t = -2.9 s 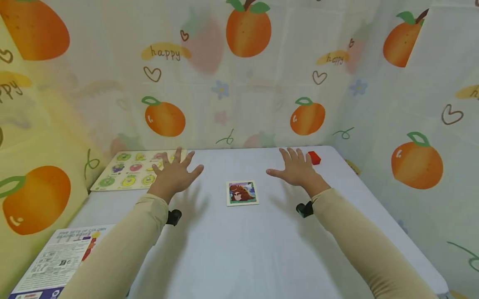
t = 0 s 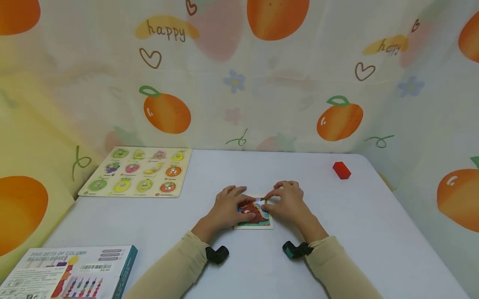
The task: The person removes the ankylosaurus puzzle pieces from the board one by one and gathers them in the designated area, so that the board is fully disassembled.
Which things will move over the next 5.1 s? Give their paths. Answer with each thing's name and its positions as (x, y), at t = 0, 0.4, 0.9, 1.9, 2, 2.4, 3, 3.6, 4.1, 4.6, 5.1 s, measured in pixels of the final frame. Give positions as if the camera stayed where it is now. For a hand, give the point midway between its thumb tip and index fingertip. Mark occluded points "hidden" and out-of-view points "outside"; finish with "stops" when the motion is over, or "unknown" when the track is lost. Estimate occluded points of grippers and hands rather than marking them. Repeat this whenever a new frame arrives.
white, purple and green corner puzzle piece: (264, 202) (264, 202) (263, 202) (289, 199) (303, 201) (328, 203) stops
lilac and brown edge puzzle piece: (254, 202) (254, 202) (254, 202) (254, 202) (254, 202) (254, 202) (254, 202) (254, 202) (254, 201) (253, 200) (298, 198)
right hand: (259, 203) (259, 203) (260, 202) (287, 198) (299, 200) (324, 201) (317, 198) (254, 201) (254, 201) (255, 199) (301, 197)

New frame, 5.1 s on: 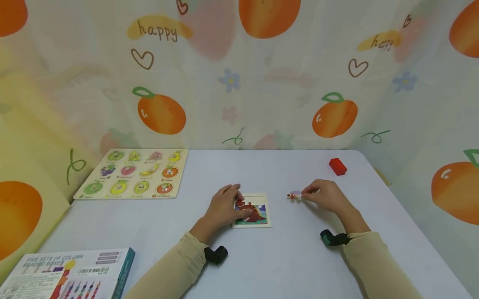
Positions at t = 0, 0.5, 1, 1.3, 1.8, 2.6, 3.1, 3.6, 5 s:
pink and red corner puzzle piece: hidden hidden (241, 203) (241, 203) (240, 202) (239, 202) (239, 202) (239, 201) (282, 196)
right hand: (298, 195) (305, 201) (262, 200) (240, 202) (240, 200) (238, 201) (235, 198) (236, 202) (275, 197)

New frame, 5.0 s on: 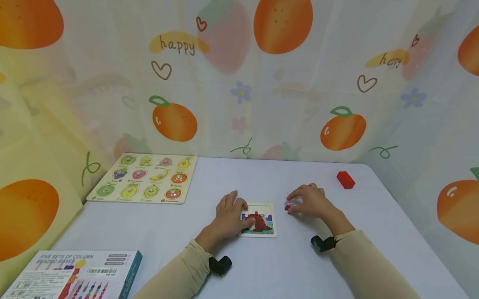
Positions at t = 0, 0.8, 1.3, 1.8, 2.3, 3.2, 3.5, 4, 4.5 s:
blue and purple edge puzzle piece: (267, 219) (268, 219) (267, 217) (285, 221) (293, 224) hidden hidden (294, 225) (294, 225)
reddish-brown center puzzle piece: (257, 219) (257, 219) (257, 219) (257, 219) (257, 219) (257, 218) (256, 217) (290, 217) (335, 229)
left hand: (246, 214) (256, 219) (256, 219) (255, 219) (256, 218) (247, 221) stops
right hand: (282, 206) (264, 220) (264, 218) (283, 221) (291, 226) (255, 216) (255, 216) (287, 216) (332, 228)

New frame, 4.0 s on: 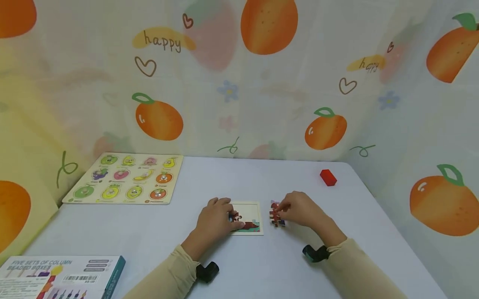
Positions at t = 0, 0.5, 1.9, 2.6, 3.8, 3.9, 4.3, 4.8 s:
reddish-brown center puzzle piece: (276, 214) (318, 225) stops
blue and brown edge puzzle piece: (234, 217) (234, 217) (235, 216) (265, 208) hidden hidden (301, 221) (301, 221)
teal and brown corner puzzle piece: (254, 227) (254, 227) (254, 227) (254, 227) (254, 227) (256, 226) (256, 226) (271, 234)
right hand: (273, 214) (315, 224) (235, 218) (265, 210) (258, 225) (253, 227) (252, 227) (267, 235)

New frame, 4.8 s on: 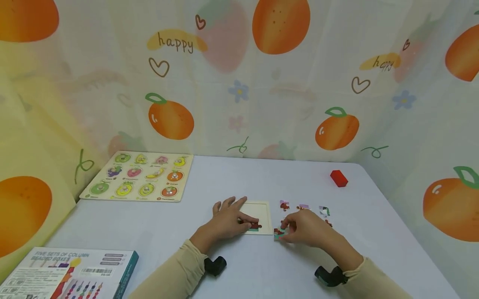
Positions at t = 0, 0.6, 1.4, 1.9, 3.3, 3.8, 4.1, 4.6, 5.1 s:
teal and brown corner puzzle piece: (280, 234) (290, 248) stops
brown and cream edge puzzle piece: (254, 226) (254, 226) (254, 225) (254, 226) (313, 250) stops
green and dark red corner puzzle piece: hidden hidden hidden (243, 226) (243, 226) (243, 226) (243, 226) (242, 224) (292, 227)
left hand: (250, 221) (250, 221) (245, 212) (242, 222) (241, 222) (239, 218) (237, 214) unknown
right hand: (276, 235) (287, 251) (255, 228) (255, 227) (314, 251) (281, 238) (248, 221) (242, 221) (290, 227)

